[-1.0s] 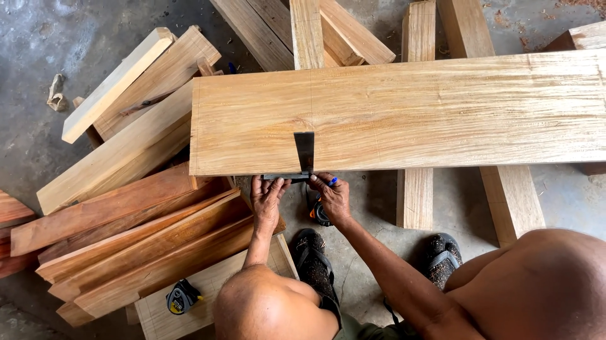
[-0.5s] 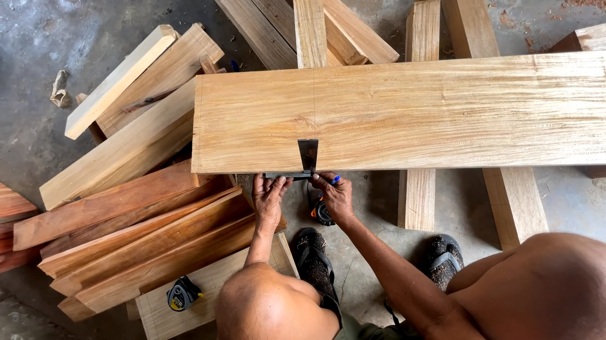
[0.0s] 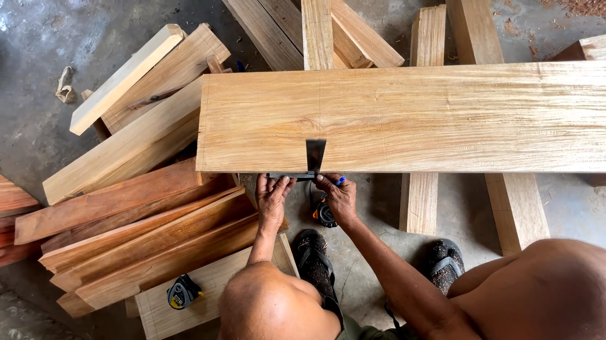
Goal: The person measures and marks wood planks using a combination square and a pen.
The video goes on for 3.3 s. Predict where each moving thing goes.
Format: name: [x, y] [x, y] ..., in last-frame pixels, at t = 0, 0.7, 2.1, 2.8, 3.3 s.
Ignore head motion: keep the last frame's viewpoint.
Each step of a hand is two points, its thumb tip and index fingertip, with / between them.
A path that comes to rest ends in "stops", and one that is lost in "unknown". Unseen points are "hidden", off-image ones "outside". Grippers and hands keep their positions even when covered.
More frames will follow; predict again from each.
black metal try square: [313, 168] [316, 166] [322, 158] [325, 158] [327, 152]
blue pen: [339, 181] [340, 181] [351, 204] [332, 197] [394, 176]
left hand: [285, 179]/[275, 163] [287, 179]/[277, 164] [287, 169]/[279, 156] stops
right hand: [319, 176]/[316, 174] [321, 177]/[319, 175] [340, 189]/[337, 187] [322, 203]/[322, 191] [382, 186]/[392, 155]

